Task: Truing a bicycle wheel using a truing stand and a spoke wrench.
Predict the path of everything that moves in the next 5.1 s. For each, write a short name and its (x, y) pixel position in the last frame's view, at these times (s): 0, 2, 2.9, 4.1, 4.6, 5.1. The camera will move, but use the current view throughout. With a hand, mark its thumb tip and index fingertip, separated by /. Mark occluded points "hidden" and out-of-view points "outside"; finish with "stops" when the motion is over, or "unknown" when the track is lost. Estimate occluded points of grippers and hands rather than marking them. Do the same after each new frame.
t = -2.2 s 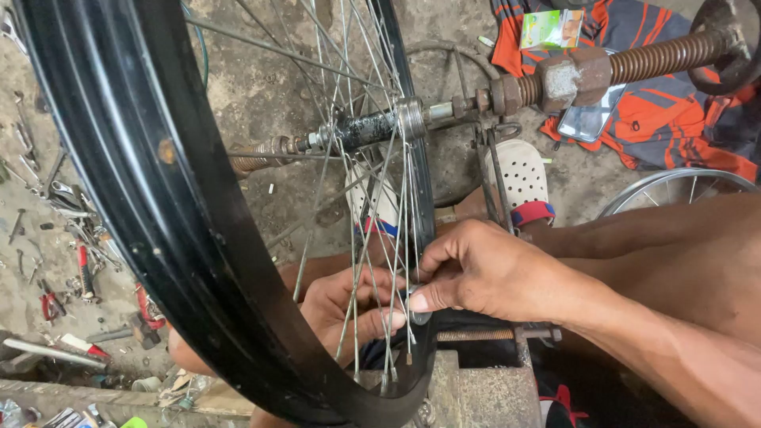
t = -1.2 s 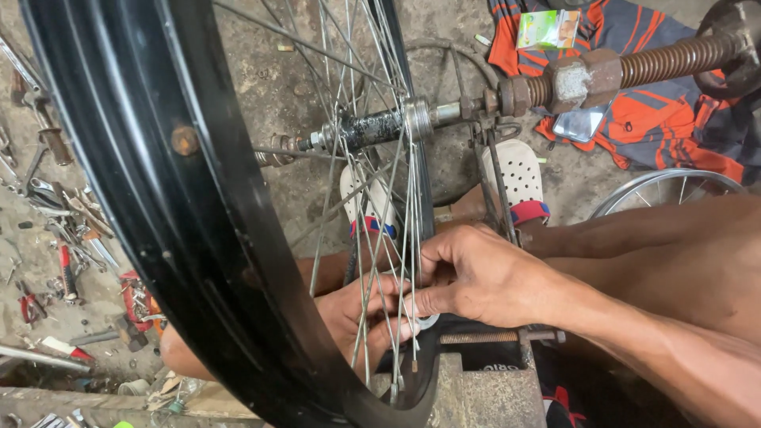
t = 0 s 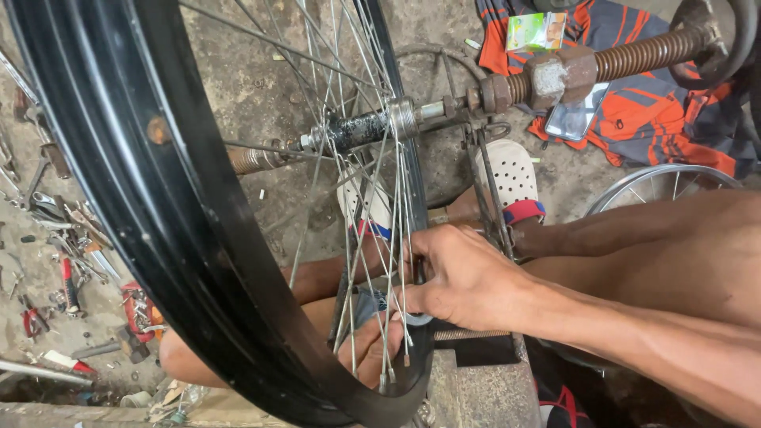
right hand: (403, 301)/(413, 274) (409, 311)/(431, 307) (411, 307)/(432, 310) (445, 295)/(402, 255) (425, 263)/(429, 262) (420, 270)/(426, 268)

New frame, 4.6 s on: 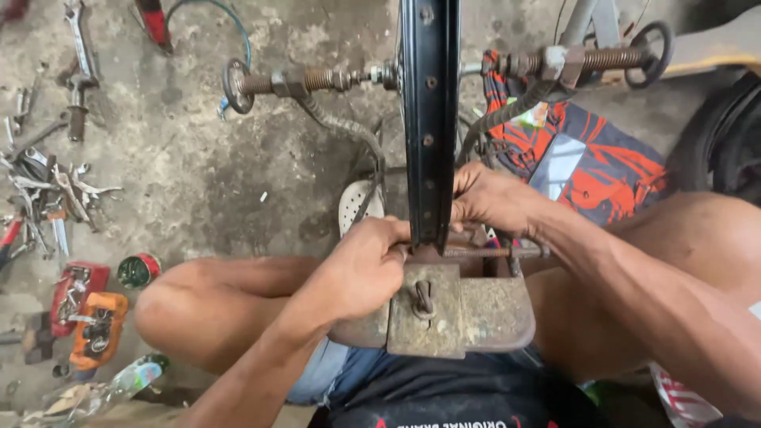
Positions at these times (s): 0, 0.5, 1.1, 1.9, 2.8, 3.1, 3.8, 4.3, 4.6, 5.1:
black-rimmed spoked bicycle wheel: (426, 73) (426, 75) (416, 83) (420, 67) (419, 86) (414, 101) (417, 101) (419, 94) (416, 100) (415, 104)
round silver spoke wrench: hidden hidden hidden hidden (432, 239) (432, 240) (434, 246) (434, 238) (432, 246) (428, 256)
left hand: (395, 256)/(433, 244) (402, 251)/(432, 250) (422, 244)/(429, 238) (432, 225)/(433, 202) (425, 254)/(416, 215) (427, 247)/(425, 223) (425, 250)/(429, 236) (419, 222)/(427, 198) (413, 241)/(413, 209) (423, 257)/(432, 243)
right hand: (440, 220)/(442, 222) (436, 222)/(439, 225) (432, 224)/(431, 222) (434, 219)/(434, 220) (433, 239)/(433, 232) (429, 243)/(431, 231) (431, 242)/(435, 236) (429, 238)/(445, 232) stops

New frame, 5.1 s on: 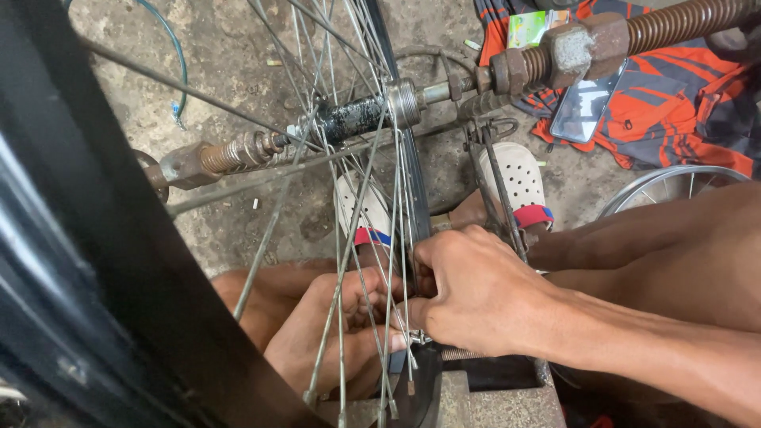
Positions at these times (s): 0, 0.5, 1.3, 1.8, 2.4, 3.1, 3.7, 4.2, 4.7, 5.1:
black-rimmed spoked bicycle wheel: (353, 118) (350, 119) (346, 117) (345, 116) (352, 116) (350, 108) (351, 115) (352, 113) (342, 105) (359, 99)
round silver spoke wrench: (414, 334) (412, 336) (418, 327) (415, 318) (414, 310) (247, 212) (277, 252) (276, 253) (281, 267) (382, 319)
left hand: (407, 341)/(418, 307) (405, 342)/(412, 304) (400, 328)/(398, 301) (402, 329)/(403, 304) (405, 321)/(407, 301) (167, 222)/(213, 184) (216, 247)/(231, 211) (216, 246)/(232, 215) (262, 281)/(261, 247) (364, 327)/(362, 303)
right hand: (407, 310)/(436, 288) (407, 310)/(434, 289) (416, 318)/(429, 306) (436, 321)/(426, 294) (417, 289)/(425, 279) (415, 288)/(429, 282) (419, 302)/(432, 298) (450, 303)/(436, 293) (410, 272)/(414, 239) (418, 286)/(424, 255)

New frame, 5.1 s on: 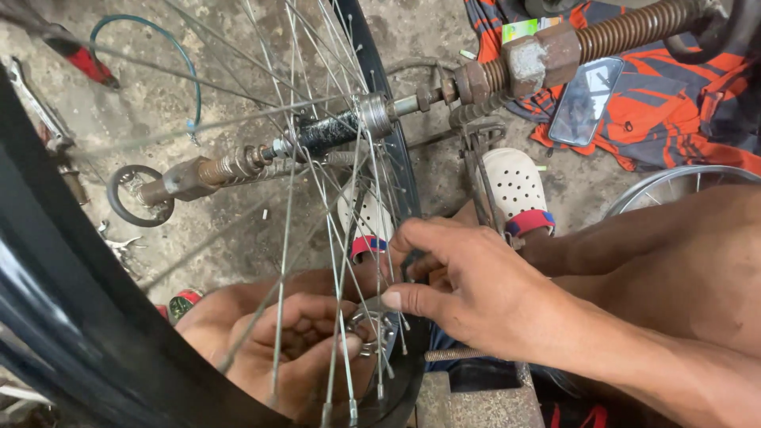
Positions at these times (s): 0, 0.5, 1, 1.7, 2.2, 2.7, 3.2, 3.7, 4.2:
round silver spoke wrench: (366, 332) (379, 321) (373, 313) (376, 321) (394, 328) (388, 327) (387, 326) (392, 332) (396, 325)
left hand: (348, 339)/(347, 317) (365, 327)/(364, 308) (355, 320)/(356, 299) (357, 328)/(358, 309) (381, 330)/(374, 303) (375, 340)/(365, 315) (374, 344)/(370, 303) (376, 354)/(381, 319) (381, 345)/(386, 326)
right hand: (389, 299)/(396, 270) (389, 295)/(393, 274) (401, 278)/(397, 263) (401, 266)/(406, 253) (402, 277)/(416, 266) (402, 318)/(402, 305) (399, 325)/(401, 319) (396, 342)/(401, 333) (396, 341)/(399, 322)

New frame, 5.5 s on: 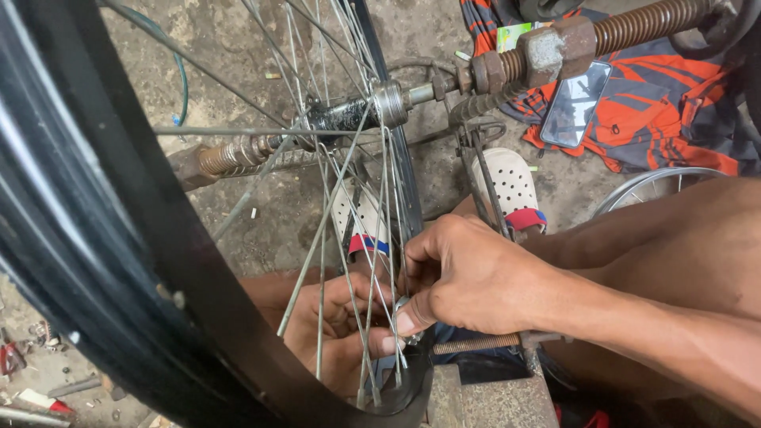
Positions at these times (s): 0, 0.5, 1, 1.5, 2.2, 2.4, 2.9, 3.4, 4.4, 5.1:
round silver spoke wrench: (405, 322) (406, 325) (406, 329) (408, 332) (408, 333) (409, 334) (407, 324) (412, 324) (408, 320) (379, 300)
left hand: (397, 344)/(396, 303) (384, 349)/(382, 316) (388, 351)/(394, 312) (386, 346)/(392, 310) (390, 336)/(403, 298) (395, 343)/(405, 290) (389, 321)/(397, 298) (409, 307)/(412, 303) (405, 323)/(380, 298) (364, 304)/(351, 284)
right hand: (400, 324)/(413, 297) (398, 323)/(418, 296) (390, 319)/(425, 295) (392, 314)/(430, 293) (397, 308)/(424, 288) (395, 310)/(426, 290) (404, 330)/(431, 322) (407, 324)/(433, 315) (421, 317)/(423, 302) (411, 294)/(411, 273)

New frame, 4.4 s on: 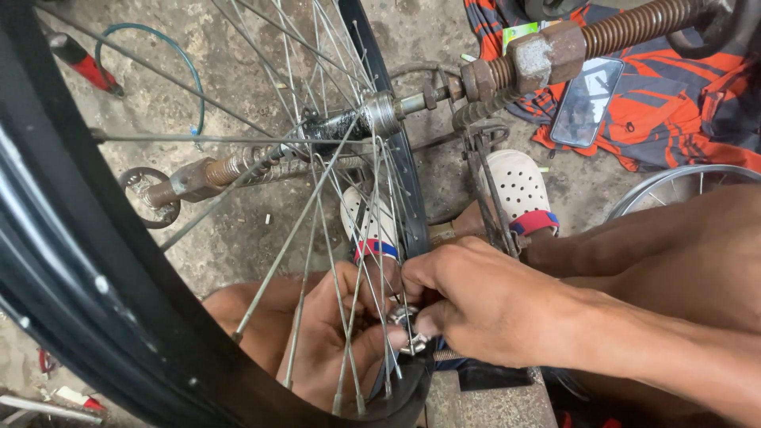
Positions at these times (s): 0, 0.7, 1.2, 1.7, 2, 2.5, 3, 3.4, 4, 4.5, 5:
round silver spoke wrench: (407, 331) (381, 310) (364, 306) (371, 311) (391, 323) (406, 323) (408, 327) (409, 326) (408, 326) (410, 329) (414, 340)
left hand: (403, 334)/(379, 309) (367, 314)/(354, 296) (346, 312)/(352, 287) (356, 313)/(362, 286) (375, 328)/(376, 304) (394, 328)/(391, 303) (392, 342)/(394, 304) (394, 339)/(392, 312) (393, 347)/(392, 317) (397, 338)/(391, 326) (396, 333)/(399, 326)
right hand: (420, 327)/(422, 312) (409, 305)/(410, 284) (392, 305)/(384, 299) (391, 307)/(380, 299) (404, 260)/(419, 256) (397, 322)/(411, 305) (397, 326)/(416, 312) (394, 327)/(422, 308) (401, 324)/(423, 305) (392, 327)/(436, 301) (392, 326)/(446, 310)

